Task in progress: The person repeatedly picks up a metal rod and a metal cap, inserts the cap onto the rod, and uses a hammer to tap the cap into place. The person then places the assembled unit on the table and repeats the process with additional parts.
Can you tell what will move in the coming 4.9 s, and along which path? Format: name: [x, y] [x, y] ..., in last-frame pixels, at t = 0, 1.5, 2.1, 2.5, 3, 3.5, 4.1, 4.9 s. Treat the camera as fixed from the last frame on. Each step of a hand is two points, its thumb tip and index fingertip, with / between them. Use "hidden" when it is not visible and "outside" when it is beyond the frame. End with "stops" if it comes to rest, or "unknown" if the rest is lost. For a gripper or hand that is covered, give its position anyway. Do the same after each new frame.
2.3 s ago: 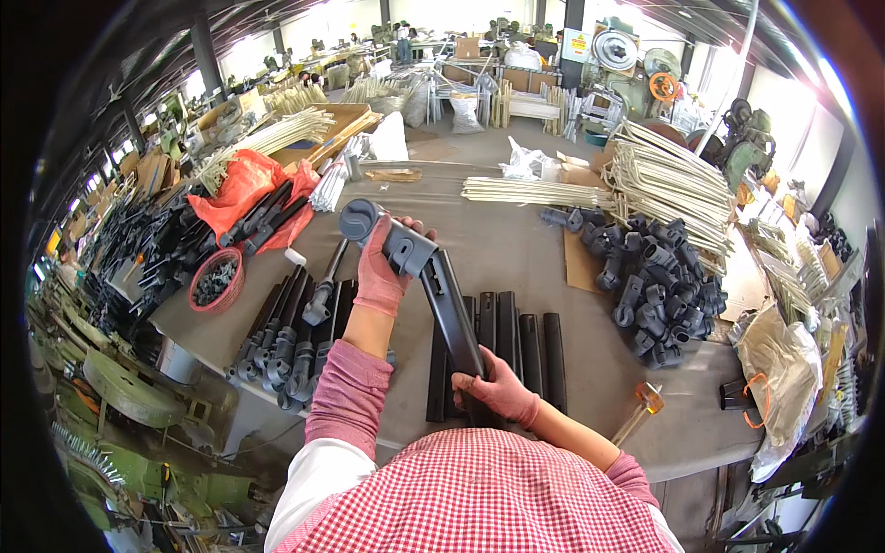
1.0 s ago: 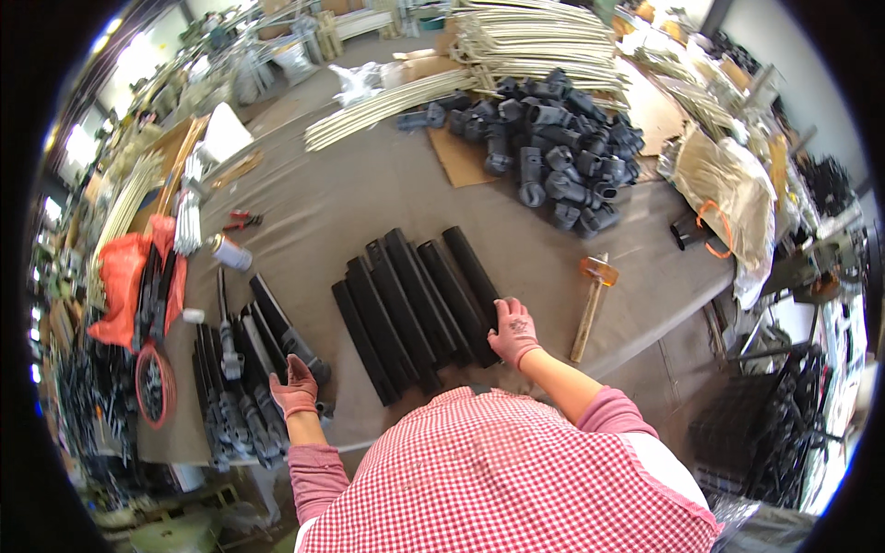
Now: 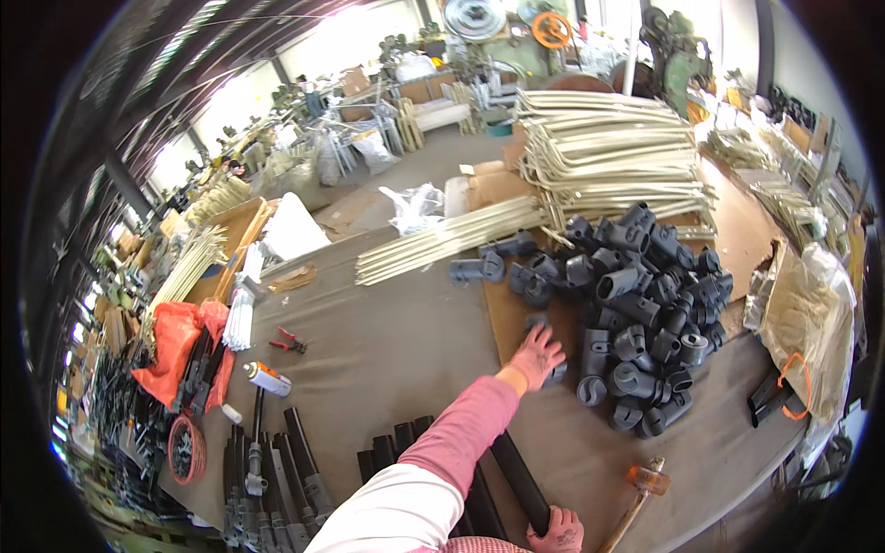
gray hinge cap: [545, 351] [315, 534] [186, 495] [194, 468] [217, 473] [287, 521] [331, 548] [331, 548]
black metal rod: [520, 480] [465, 455] [327, 516] [341, 499] [337, 523] [377, 500] [299, 483] [299, 483]
left hand: [544, 370]/[556, 356] [337, 527]/[352, 514] [209, 483]/[206, 450] [212, 455]/[212, 432] [236, 475]/[248, 454] [290, 511]/[301, 505] [374, 506]/[364, 492] [322, 539]/[303, 525]
right hand: [530, 528]/[552, 507] [450, 522]/[457, 508] outside outside/[357, 531] outside/[343, 545] [473, 541]/[481, 522] [495, 536]/[496, 529] [519, 534]/[518, 526]

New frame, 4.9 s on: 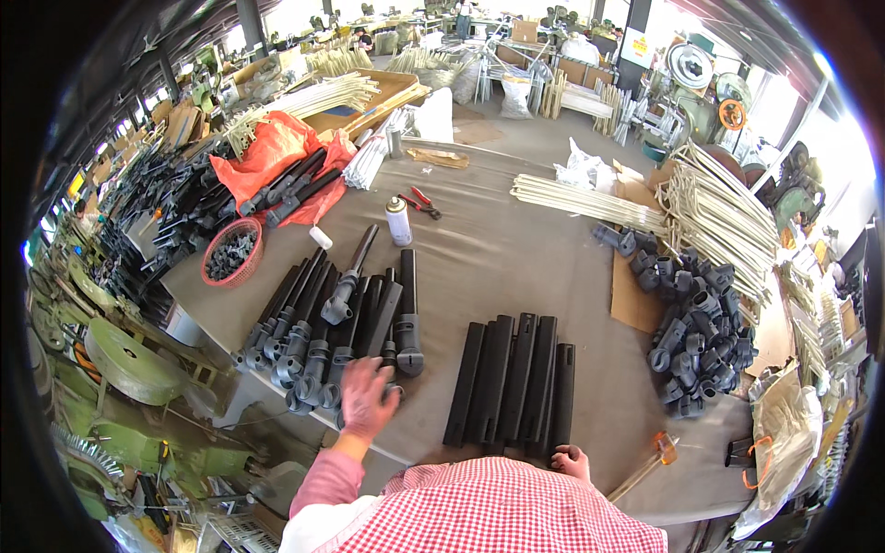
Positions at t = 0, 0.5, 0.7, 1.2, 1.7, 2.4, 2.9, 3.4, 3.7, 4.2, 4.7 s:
gray hinge cap: [377, 407] [377, 407] [377, 407] [375, 418] [354, 394] [351, 355] [345, 347] stops
black metal rod: [383, 318] [383, 318] [383, 318] [387, 332] [378, 317] [384, 289] stops
bunch of black rods with gray caps: [318, 325] [318, 325] [318, 325] [316, 322] [327, 306] [326, 299] stops
gray hinge cap: hidden hidden hidden hidden hidden hidden hidden [663, 341] [663, 341] [660, 341] [514, 426]
left hand: [392, 392]/[386, 369] [255, 409]/[253, 410] [248, 388]/[241, 386] [249, 360]/[241, 361] [262, 318]/[253, 317] [308, 373]/[307, 367] [330, 392]/[332, 387] [403, 399]/[391, 390] [462, 435]/[471, 421] [463, 425]/[460, 407] [501, 422]/[517, 400]
right hand: [557, 454]/[555, 448] [452, 409]/[469, 397] [409, 392]/[446, 385] [386, 383]/[427, 375] [371, 365]/[411, 363] [378, 341]/[402, 355] [534, 404]/[559, 384] [620, 395]/[645, 382] [640, 356]/[666, 347] [630, 355]/[652, 340] [525, 427]/[513, 410]

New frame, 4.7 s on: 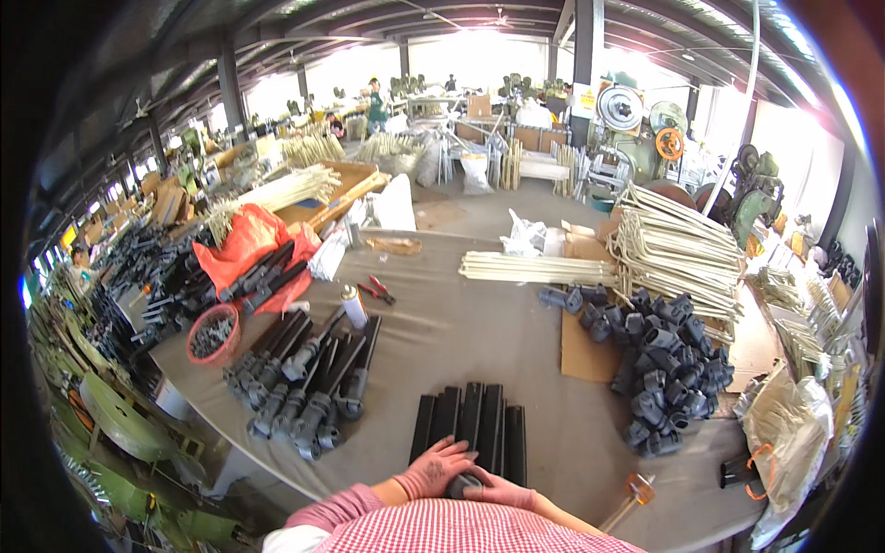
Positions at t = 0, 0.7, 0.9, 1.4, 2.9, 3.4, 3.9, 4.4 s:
gray hinge cap: [466, 485] [328, 418] [313, 402] [279, 364] [315, 449] [353, 449] [365, 442] [374, 418]
black metal rod: [516, 444] [525, 446] [468, 407] [425, 406] [403, 431] [372, 389] [382, 389] [393, 371]
left hand: [455, 482]/[467, 461] [339, 429]/[348, 397] [326, 409]/[335, 373] [281, 363]/[306, 342] [324, 440]/[338, 440] [388, 437]/[390, 436] [378, 475]/[376, 449] [379, 445]/[384, 433]
right hand: [473, 485]/[464, 470] [517, 484]/[535, 473] [473, 470]/[493, 451] [435, 485]/[447, 453] [491, 487]/[490, 484] [504, 503]/[515, 496] [489, 500]/[516, 485] [589, 459]/[608, 448]

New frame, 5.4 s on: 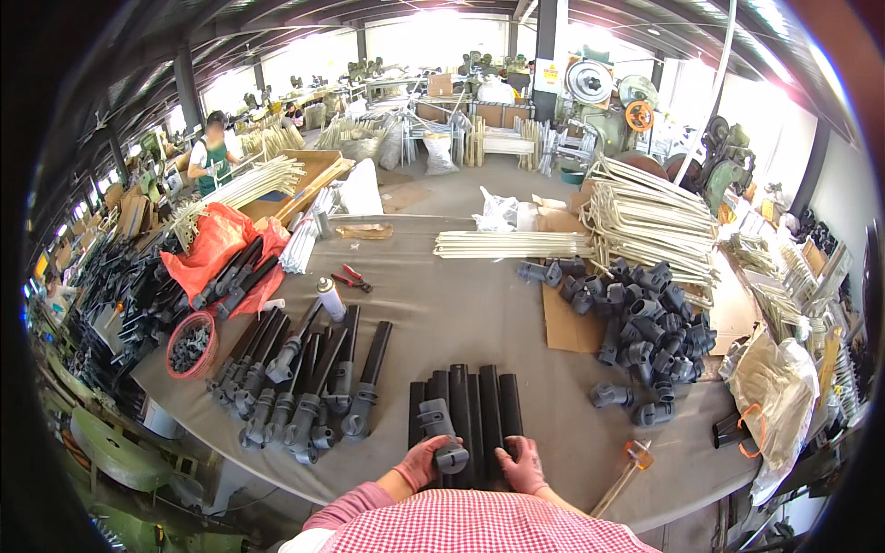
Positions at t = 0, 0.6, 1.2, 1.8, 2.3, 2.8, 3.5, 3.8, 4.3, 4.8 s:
gray hinge cap: [441, 434] [360, 498] [344, 491] [353, 480] [305, 339] [299, 326] [324, 331] [384, 383] [313, 413] [479, 467]
black metal rod: [510, 412] [529, 435] [586, 468] [543, 422] [437, 395] [399, 418] [398, 424] [435, 460] [391, 460] [476, 510]
black metal rod: hidden [483, 433] [483, 433] [483, 433] [483, 433] [483, 433] [483, 433] [483, 433] [483, 433] [529, 414]
left hand: [447, 440]/[458, 441] [354, 500]/[371, 492] [363, 505]/[322, 493] [359, 489]/[360, 479] [314, 347]/[325, 316] [306, 337]/[316, 308] [341, 344]/[355, 324] [390, 390]/[401, 390] [311, 402]/[324, 405] [482, 487]/[491, 480]
right hand: [495, 459]/[506, 441] [527, 471]/[527, 469] [591, 440]/[604, 434] [527, 445]/[535, 440] [432, 472]/[427, 450] [408, 491]/[404, 472] [403, 495]/[401, 480] [417, 482]/[415, 473] [412, 508]/[414, 483] [512, 449]/[513, 447]

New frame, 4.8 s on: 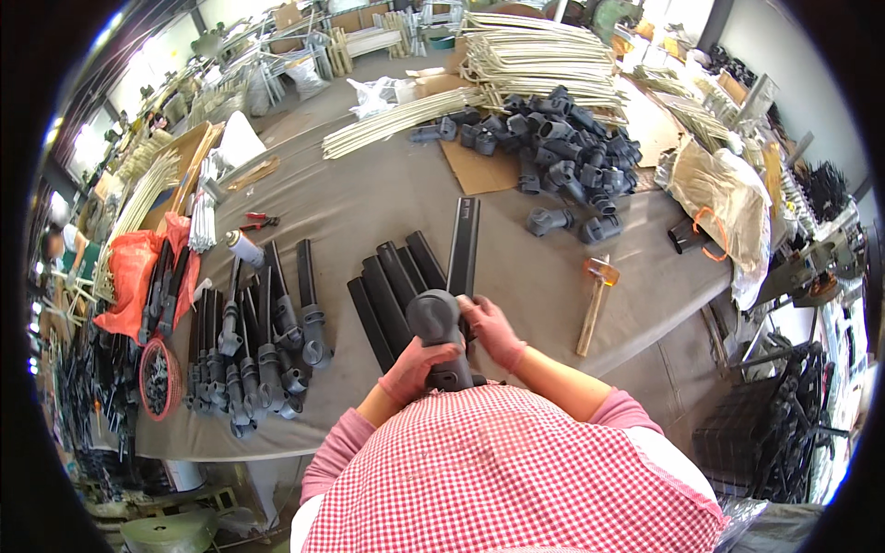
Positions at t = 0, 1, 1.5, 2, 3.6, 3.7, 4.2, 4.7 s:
gray hinge cap: [438, 332] [500, 357] [503, 338] [389, 310] [281, 370] [292, 358] [307, 353] [307, 353]
black metal rod: [463, 382] hidden hidden hidden [284, 289] [285, 293] [296, 296] [296, 296]
black metal rod: [463, 256] [536, 294] [536, 294] [461, 262] [437, 283] stops
gray hinge cap: [549, 221] [549, 221] [549, 221] [549, 221] [549, 221] [549, 221] [549, 221] [453, 279]
wooden-handled orange mallet: [593, 300] [585, 272] [580, 292] [569, 285] stops
left hand: [451, 351]/[458, 341] [473, 367]/[469, 353] [490, 362]/[482, 343] [409, 339]/[413, 321] [265, 361]/[271, 351] [275, 355]/[286, 339] [340, 331]/[348, 333] [434, 314]/[429, 308]
right hand: [466, 301]/[467, 300] [592, 293]/[592, 312] [571, 314]/[581, 319] [457, 227]/[452, 237] [480, 329]/[476, 331] [476, 335]/[473, 337] [546, 253]/[553, 243] [461, 284]/[467, 281]

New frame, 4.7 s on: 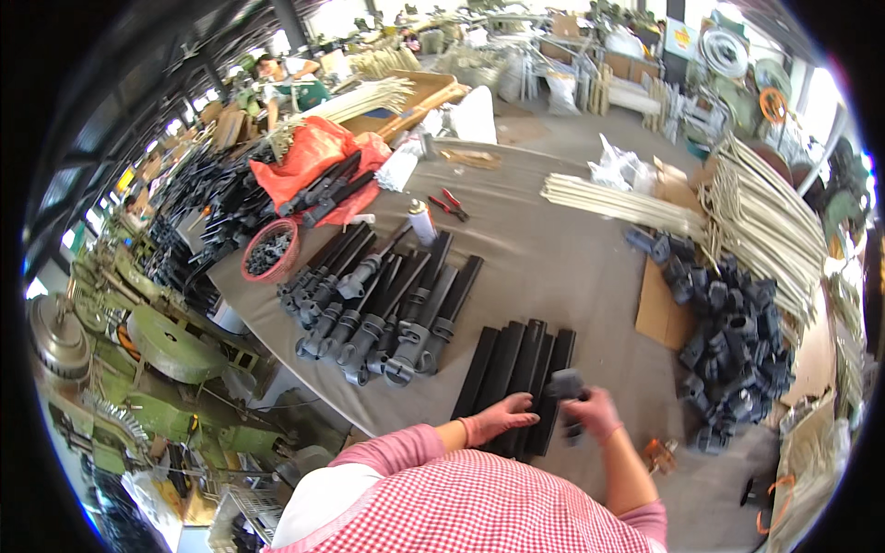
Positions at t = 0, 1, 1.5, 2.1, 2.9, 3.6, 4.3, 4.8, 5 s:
black metal rod: [556, 371] [586, 398] [585, 459] [546, 343] [478, 357] [466, 370] [472, 397] [401, 291] [402, 284]
gray hinge cap: [568, 401] [472, 417] [458, 419] [431, 265] [437, 245] [459, 248] [462, 303] [356, 341] [351, 331]
left hand: [530, 414]/[531, 401] [477, 426]/[490, 434] [467, 428]/[479, 434] [436, 285]/[460, 250] [457, 254]/[465, 242] [465, 270]/[490, 247] [458, 312]/[470, 315] [343, 335]/[353, 326] [346, 322]/[361, 320]
right hand: [570, 405]/[577, 404] [598, 442]/[605, 447] [576, 442]/[594, 430] [523, 398]/[524, 394] [447, 424]/[501, 380] [443, 431]/[496, 381] [451, 452]/[479, 419] [533, 425]/[537, 419] [521, 444]/[547, 431]

